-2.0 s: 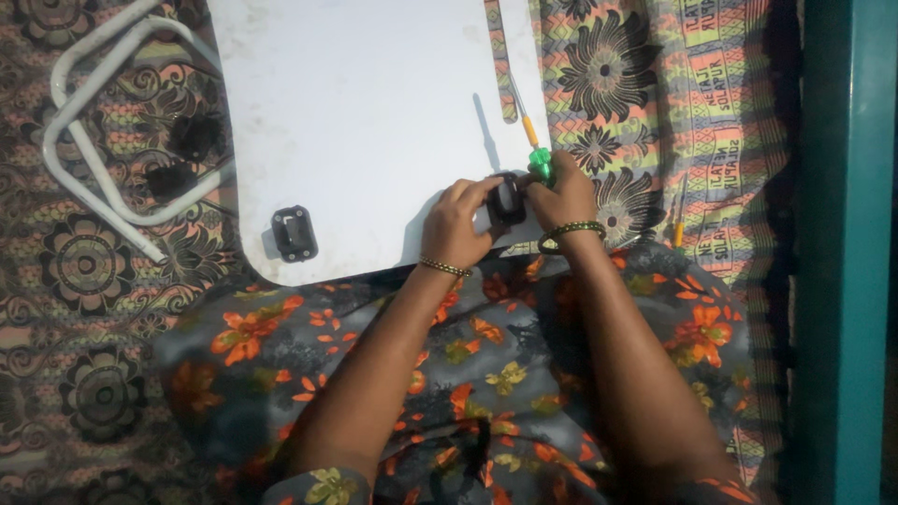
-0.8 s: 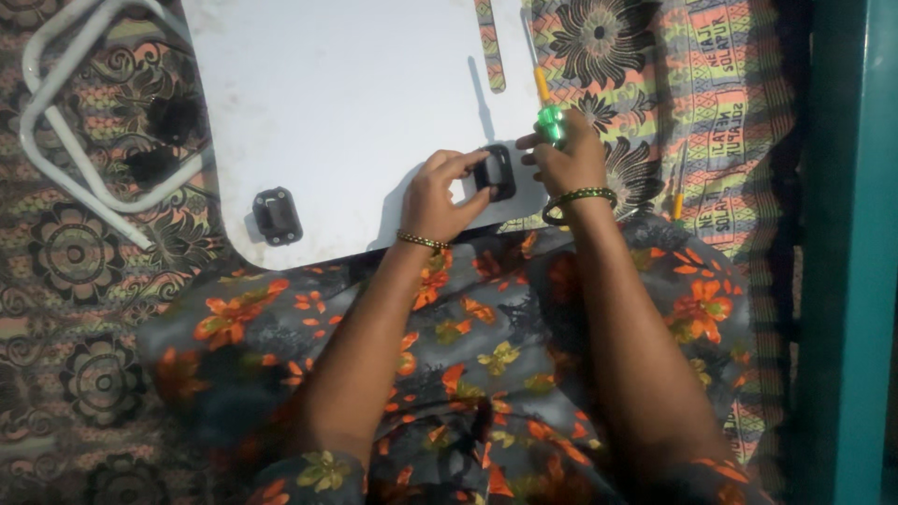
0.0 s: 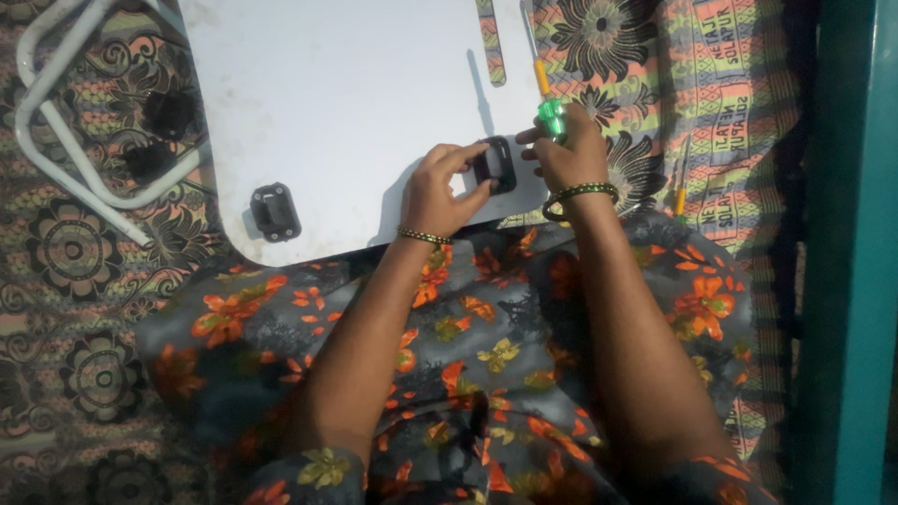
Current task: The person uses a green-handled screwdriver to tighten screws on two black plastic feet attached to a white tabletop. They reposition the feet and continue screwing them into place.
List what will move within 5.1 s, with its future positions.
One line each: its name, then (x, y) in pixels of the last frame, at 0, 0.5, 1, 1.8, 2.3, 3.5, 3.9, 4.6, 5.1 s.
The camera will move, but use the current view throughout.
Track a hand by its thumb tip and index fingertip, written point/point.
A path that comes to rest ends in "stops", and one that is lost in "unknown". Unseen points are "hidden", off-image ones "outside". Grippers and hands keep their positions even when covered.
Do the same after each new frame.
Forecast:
black plastic foot: (494, 166) (489, 162) (488, 168) (490, 170) (491, 169) (492, 166) (492, 167) (495, 169) (503, 182)
left hand: (489, 185)/(486, 145) (488, 180)/(481, 141) (481, 185)/(479, 147) (485, 192)/(484, 152) (486, 189)/(483, 147) (485, 188)/(482, 147) (486, 188)/(482, 148) (488, 192)/(482, 141) (426, 174)/(414, 125)

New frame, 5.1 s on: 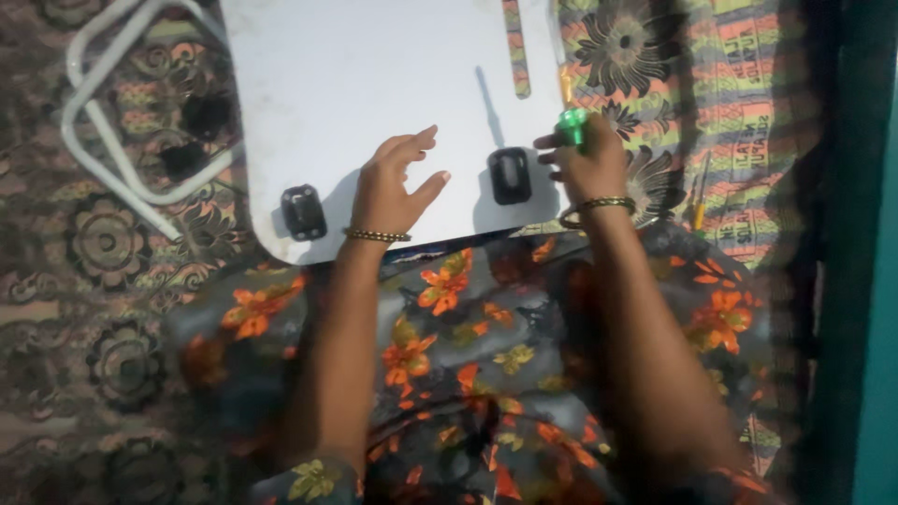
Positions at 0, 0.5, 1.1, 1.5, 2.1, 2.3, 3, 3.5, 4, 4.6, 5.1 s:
green-handled screwdriver: (568, 104) (733, 142) (631, 244) (505, 196) (437, 214) (438, 221) (479, 215) (510, 203) (558, 133) (556, 128) (545, 131)
left hand: (445, 177)/(436, 130) (302, 184)/(282, 152) (178, 115)/(176, 104) (190, 122)/(195, 117) (223, 120)/(224, 116) (219, 122)/(220, 121) (302, 102)/(305, 100) (360, 137)/(352, 131) (474, 176)/(471, 165) (492, 165)/(485, 159) (494, 164)/(492, 153)
right hand: (560, 151)/(562, 123) (659, 138)/(671, 117) (572, 213)/(563, 208) (464, 207)/(464, 199) (427, 246)/(422, 224) (427, 251)/(426, 232) (473, 248)/(472, 214) (516, 249)/(520, 192) (574, 169)/(587, 142) (569, 164)/(582, 136) (559, 167)/(570, 137)

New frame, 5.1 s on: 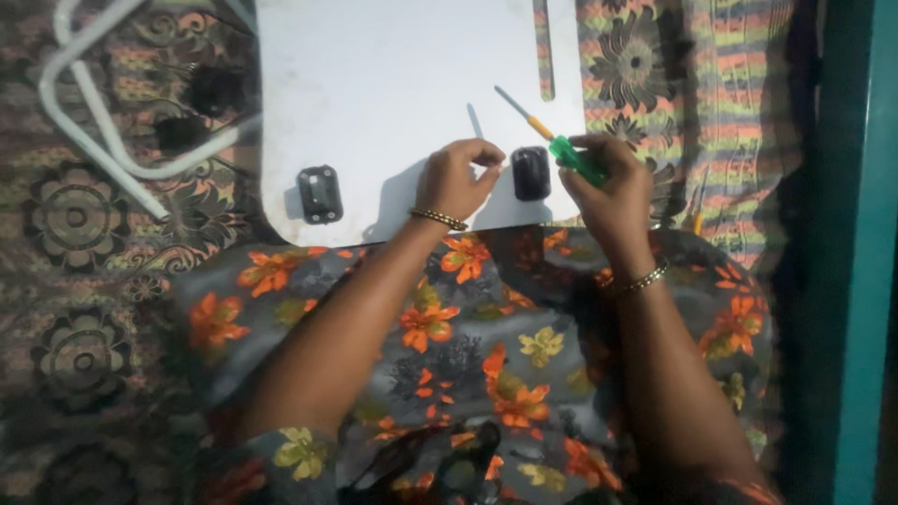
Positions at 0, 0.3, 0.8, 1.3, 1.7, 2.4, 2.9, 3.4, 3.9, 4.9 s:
green-handled screwdriver: (551, 137) (552, 136) (556, 143) (554, 153) (549, 156) (547, 156) (586, 162) (626, 177) (573, 215) (589, 207)
black plastic foot: (530, 173) (530, 173) (530, 173) (530, 173) (530, 173) (530, 173) (514, 162) stops
left hand: (499, 169)/(498, 159) (501, 181)/(498, 170) (508, 193)/(511, 185) (504, 191)/(509, 188) (507, 192)/(510, 191) (514, 190)/(507, 183) (498, 180)/(502, 143) (506, 184)/(512, 142) (508, 184)/(512, 145) (516, 184)/(513, 144)
right hand: (563, 170)/(573, 144) (566, 167)/(575, 141) (573, 171)/(583, 146) (572, 183)/(583, 157) (569, 185)/(577, 162) (567, 186)/(576, 163) (608, 193)/(619, 167) (654, 204)/(664, 182) (602, 235)/(605, 215) (616, 230)/(623, 204)

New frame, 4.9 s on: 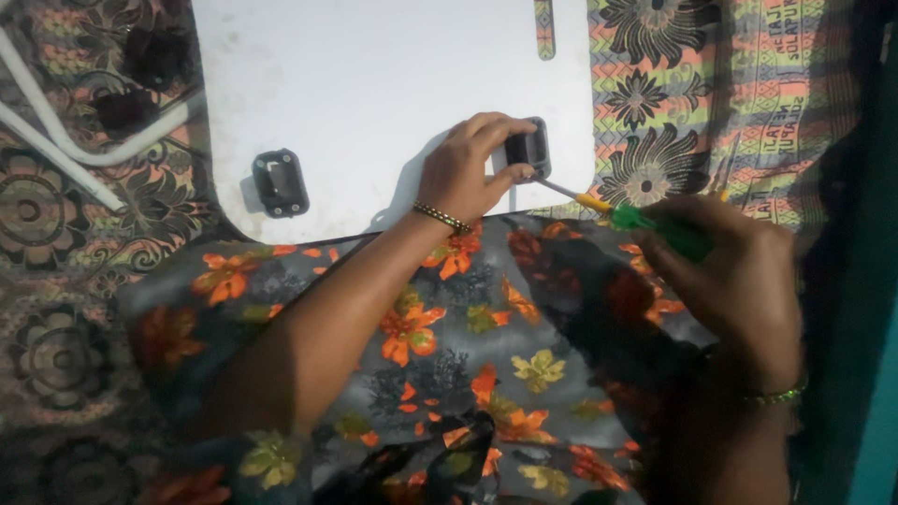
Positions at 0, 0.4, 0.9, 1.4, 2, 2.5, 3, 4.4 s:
green-handled screwdriver: (613, 212) (603, 209) (589, 219) (592, 213) (579, 216) (581, 213) stops
left hand: (529, 175)/(528, 130) (526, 174)/(528, 131) (526, 173)/(528, 136) (523, 157)/(521, 118) (473, 96)/(497, 97) (490, 109)/(502, 107) (512, 157)/(525, 129) (528, 190)/(522, 179)
right hand: (642, 240)/(653, 210) (632, 234)/(647, 208) (622, 238)/(632, 219) (637, 232)/(649, 227) (619, 237)/(629, 235) (621, 232)/(631, 235) (617, 226)/(631, 230) (619, 227)/(633, 228)

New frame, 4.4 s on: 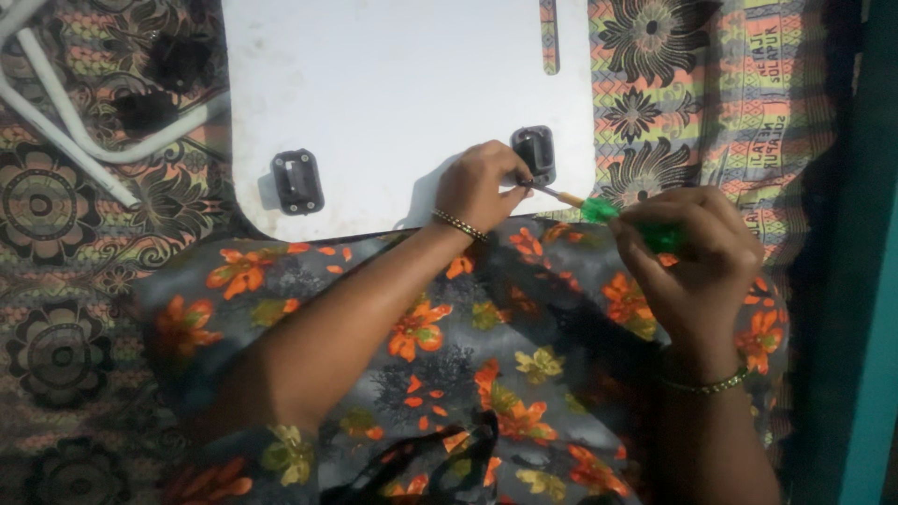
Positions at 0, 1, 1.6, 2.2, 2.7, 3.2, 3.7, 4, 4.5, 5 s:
green-handled screwdriver: (584, 205) (592, 200) (598, 201) (596, 201) (589, 205) (622, 205) (677, 145) (640, 145) (609, 151) (609, 151)
left hand: (529, 190)/(524, 179) (525, 184)/(522, 180) (532, 189)/(525, 181) (532, 187)/(525, 179) (532, 189)/(527, 148) (535, 190)/(527, 123) (532, 189)/(534, 131) (534, 195)/(535, 132) (530, 189)/(535, 141) (550, 177)/(534, 139)
right hand: (618, 222)/(632, 224) (627, 217)/(640, 221) (643, 214)/(656, 221) (637, 212)/(649, 218) (634, 213)/(646, 217) (686, 196)/(704, 194) (735, 156)/(759, 155) (634, 189)/(646, 178) (533, 184)/(547, 179) (576, 182)/(580, 175)

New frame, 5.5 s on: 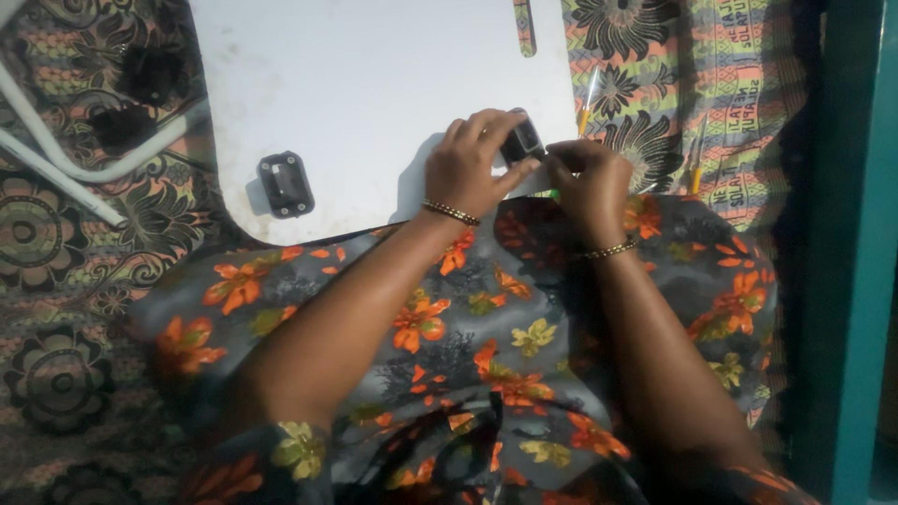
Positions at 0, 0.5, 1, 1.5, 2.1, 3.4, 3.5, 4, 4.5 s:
right hand: (553, 160)/(556, 150) (555, 159)/(557, 150) (550, 161)/(554, 151) (558, 159)/(561, 149) (567, 158)/(571, 149) (541, 158)/(543, 149) (539, 157)/(540, 149) (532, 158)/(540, 154) (527, 157)/(538, 159)

